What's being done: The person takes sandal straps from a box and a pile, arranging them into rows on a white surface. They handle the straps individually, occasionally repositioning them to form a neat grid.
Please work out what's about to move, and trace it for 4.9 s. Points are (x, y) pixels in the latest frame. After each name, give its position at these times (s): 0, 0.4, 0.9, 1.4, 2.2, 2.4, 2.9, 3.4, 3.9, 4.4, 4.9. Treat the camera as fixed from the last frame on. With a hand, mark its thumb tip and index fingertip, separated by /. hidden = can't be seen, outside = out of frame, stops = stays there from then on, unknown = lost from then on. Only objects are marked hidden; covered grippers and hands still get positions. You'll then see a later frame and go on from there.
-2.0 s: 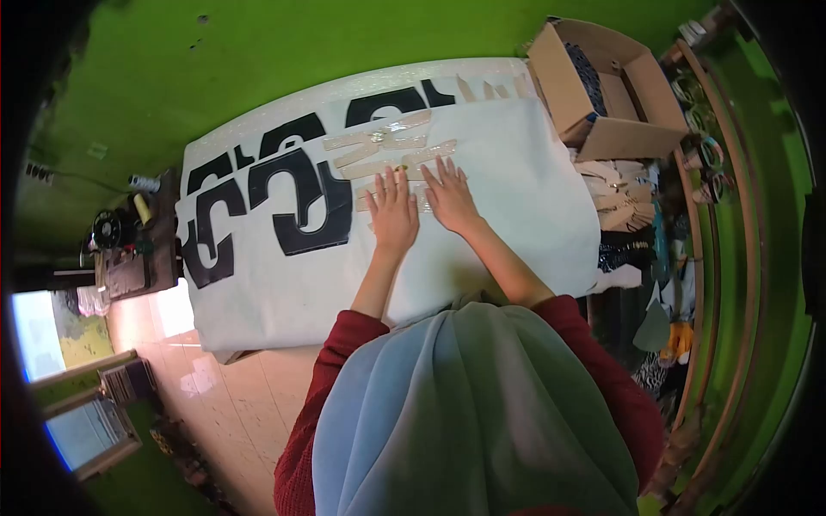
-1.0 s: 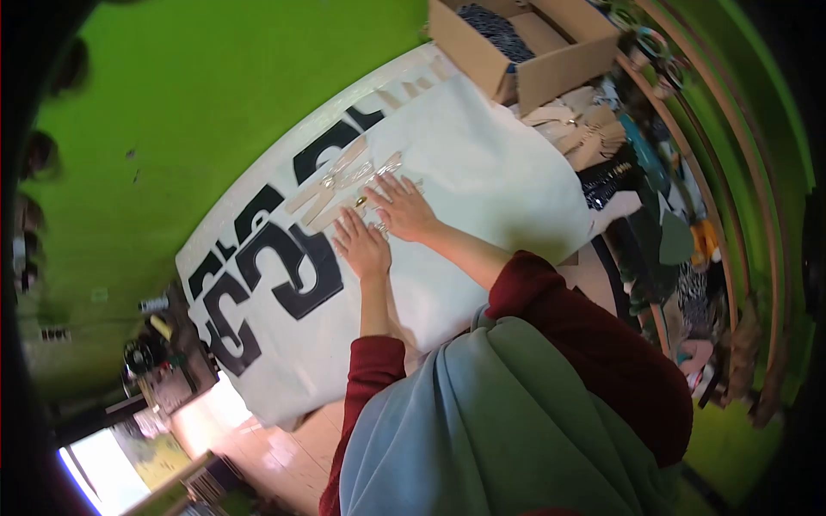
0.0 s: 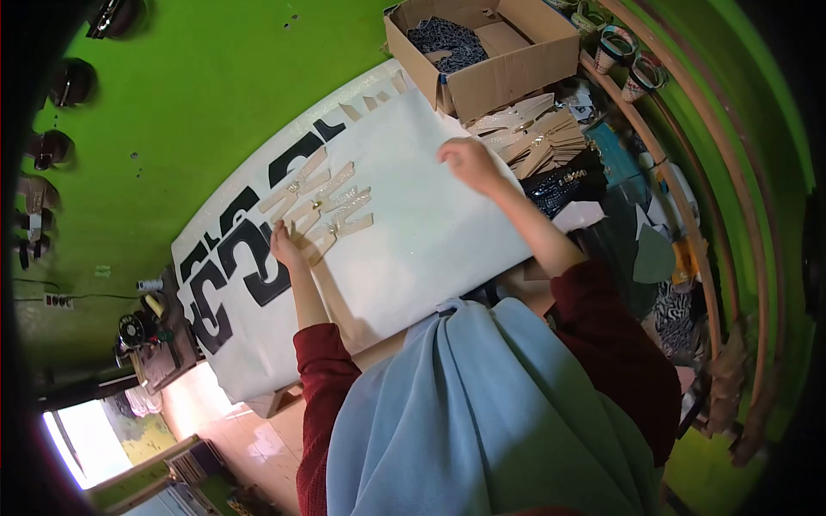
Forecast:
beige sandal strap with long gold ornament: (519, 120) (519, 120) (519, 126) (526, 119) (381, 237) (357, 247) (347, 178) (367, 125) (372, 125) (372, 123) (379, 122)
left hand: (280, 226)/(280, 218) (431, 173)/(432, 165) (494, 196)/(488, 183) (504, 197)/(481, 176) (372, 245)/(373, 236) (337, 263)/(340, 254) (324, 213)/(320, 203) (346, 155)/(344, 150) (346, 152)/(347, 149) (353, 146)/(354, 141) (383, 142)/(371, 119)
right hand: (448, 156)/(442, 157) (523, 128)/(523, 117) (531, 125)/(524, 113) (548, 112)/(538, 102) (415, 218)/(416, 211) (388, 220)/(390, 218) (374, 149)/(381, 141) (393, 102)/(397, 89) (392, 100)/(394, 90) (389, 107)/(377, 93) (386, 115)/(381, 95)

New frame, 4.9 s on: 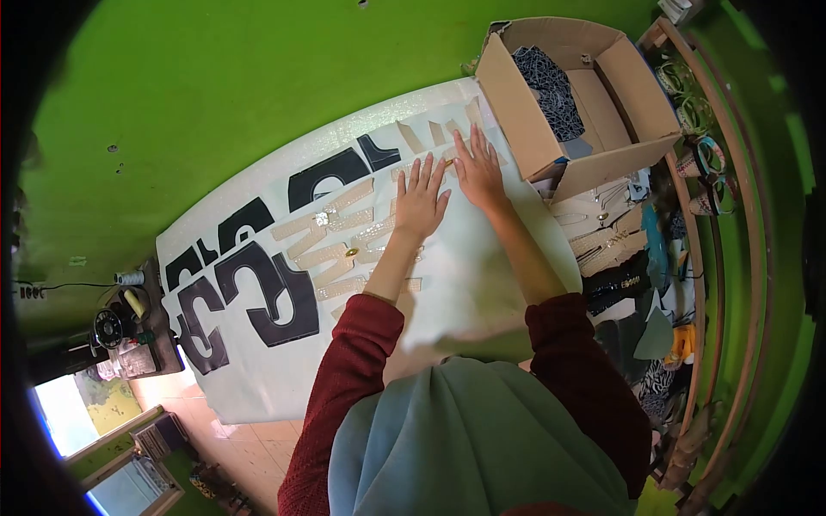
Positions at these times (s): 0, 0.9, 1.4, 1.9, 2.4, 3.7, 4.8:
beige sandal strap with oval gold ornament: hidden hidden hidden (603, 222) (609, 216) (500, 260) (464, 202)
left hand: (448, 193)/(440, 160) (448, 193)/(434, 159) (448, 192)/(435, 158) (484, 248)/(488, 211) (560, 263)/(567, 234) (469, 273)/(449, 255) (440, 234)/(429, 226)
right hand: (458, 159)/(458, 132) (475, 164)/(466, 143) (445, 166)/(464, 136) (509, 251)/(509, 230) (610, 219)/(613, 202) (514, 255)/(513, 245) (471, 191)/(467, 183)

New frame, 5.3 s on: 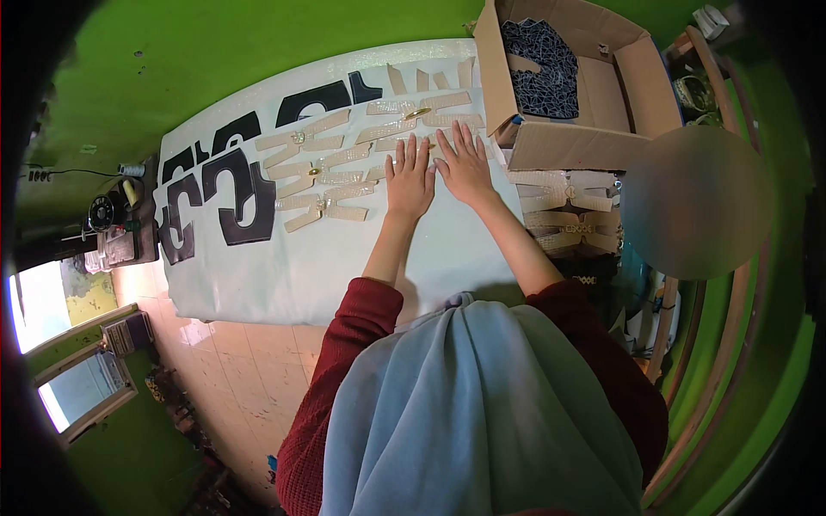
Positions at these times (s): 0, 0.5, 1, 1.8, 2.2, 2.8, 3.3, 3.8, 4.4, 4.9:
beige sandal strap with sparkly centre: hidden hidden hidden (568, 187) (570, 188) (572, 190) (569, 201) (459, 211) (432, 198) (433, 197)
right hand: (437, 158)/(439, 129) (441, 164)/(441, 138) (441, 162)/(444, 135) (434, 153)/(438, 123) (523, 203)/(519, 191) (571, 207)/(566, 177) (579, 213)/(577, 188) (472, 230)/(461, 206) (444, 214)/(440, 184) (468, 216)/(465, 191)

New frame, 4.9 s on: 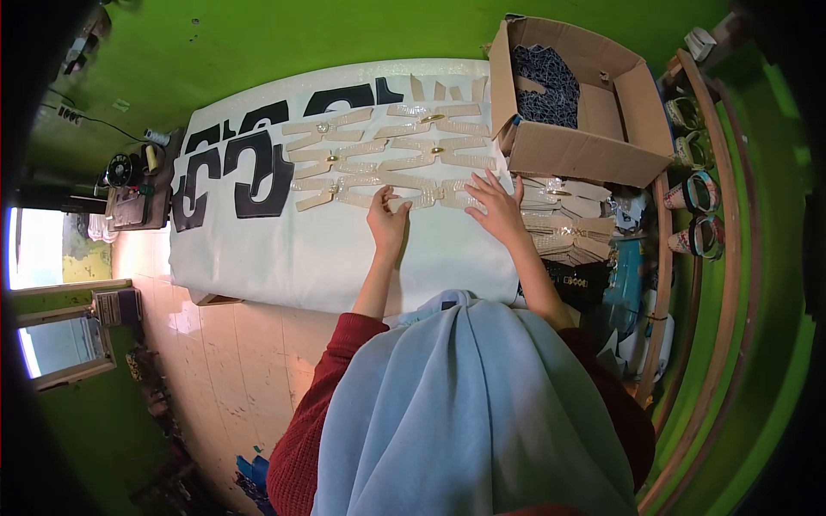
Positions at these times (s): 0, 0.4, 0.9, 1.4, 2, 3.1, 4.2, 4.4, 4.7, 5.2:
beige sandal strap with long gold ornament: hidden hidden hidden hidden (575, 202) (568, 193) (398, 252) (374, 260) (322, 270) (278, 280)
beige crossed sandal strap with gold knot: hidden hidden hidden hidden hidden hidden (381, 245) (363, 250) (325, 273) (280, 278)
beige sandal strap with sparkly centre: hidden hidden hidden hidden hidden hidden (389, 264) (368, 272) (323, 284) (277, 286)
left hand: (409, 204)/(389, 187) (412, 200)/(397, 185) (432, 177)/(421, 152) (429, 172)/(415, 148) (412, 171)/(421, 163) (502, 237)/(507, 227) (426, 242)/(416, 209) (397, 252)/(391, 225) (339, 262)/(337, 242) (291, 274)/(298, 255)
right hand: (469, 211)/(467, 187) (471, 203)/(466, 189) (446, 174)/(445, 149) (446, 171)/(446, 144) (491, 203)/(483, 195) (570, 208)/(566, 175) (430, 264)/(418, 225) (405, 273)/(392, 236) (400, 266)/(406, 232) (420, 260)/(427, 236)

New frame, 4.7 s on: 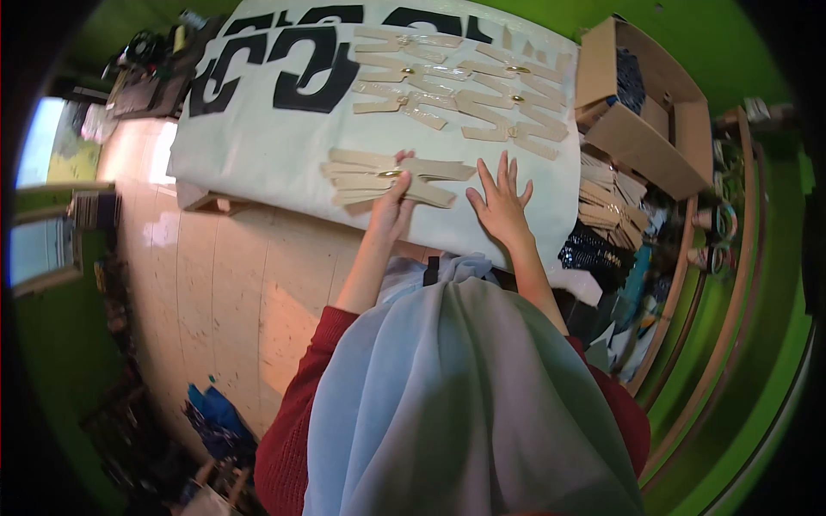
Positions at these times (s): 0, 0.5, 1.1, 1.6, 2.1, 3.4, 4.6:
beige sandal strap with long gold ornament: (390, 173) (323, 174) (321, 176) (318, 163) (319, 146) (345, 155) (405, 161)
beige crossed sandal strap with gold knot: (381, 181) (318, 178) (321, 179) (320, 168) (314, 152) (329, 138) (310, 150)
beige sandal strap with sparkly centre: (374, 192) (312, 185) (317, 185) (314, 177) (308, 161) (317, 143) (308, 168)
left hand: (405, 171)/(402, 152) (336, 174)/(346, 157) (337, 176)/(346, 161) (325, 168)/(337, 157) (314, 156)/(322, 146) (321, 150)/(332, 140) (374, 186)/(372, 158)
right hand: (465, 195)/(479, 162) (480, 196)/(493, 174) (462, 188)/(483, 172) (337, 196)/(332, 153) (325, 168)/(336, 133) (342, 177)/(359, 162) (423, 183)/(423, 148)

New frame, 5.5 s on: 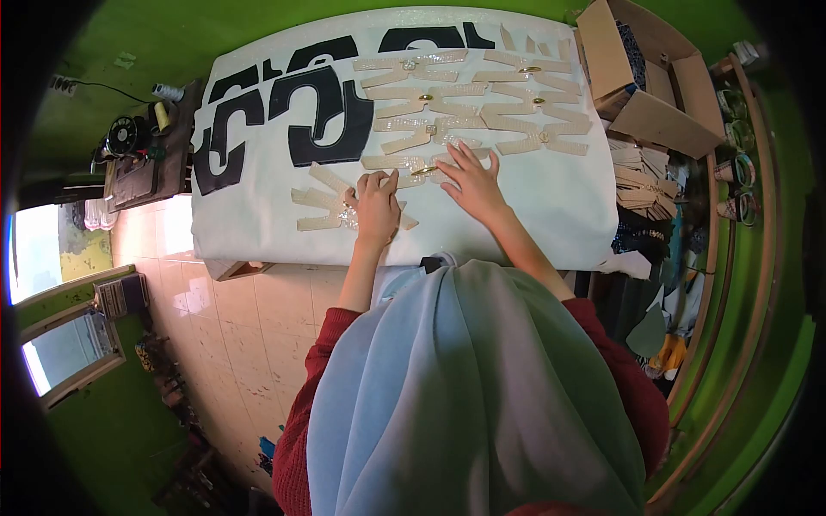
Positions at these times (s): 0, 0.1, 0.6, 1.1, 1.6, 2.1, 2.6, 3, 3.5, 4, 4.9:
beige crossed sandal strap with gold knot: (348, 197) (348, 197) (348, 197) (348, 197) (348, 197) (348, 197) (348, 206) (348, 216) (459, 207) (545, 168) (547, 167)
left hand: (391, 194)/(397, 174) (397, 197)/(395, 177) (419, 182)/(403, 154) (424, 177)/(403, 147) (420, 172)/(397, 150) (348, 229)/(328, 211) (365, 237)/(326, 214) (365, 238)/(327, 214) (415, 193)/(421, 184) (513, 172)/(505, 166) (541, 176)/(539, 152)
right hand: (444, 186)/(438, 165) (445, 187)/(440, 164) (445, 191)/(442, 164) (425, 154)/(437, 122) (421, 156)/(436, 121) (374, 236)/(371, 199) (376, 246)/(368, 226) (391, 233)/(379, 224) (518, 217)/(517, 197) (583, 153)/(589, 146) (547, 171)/(553, 148)

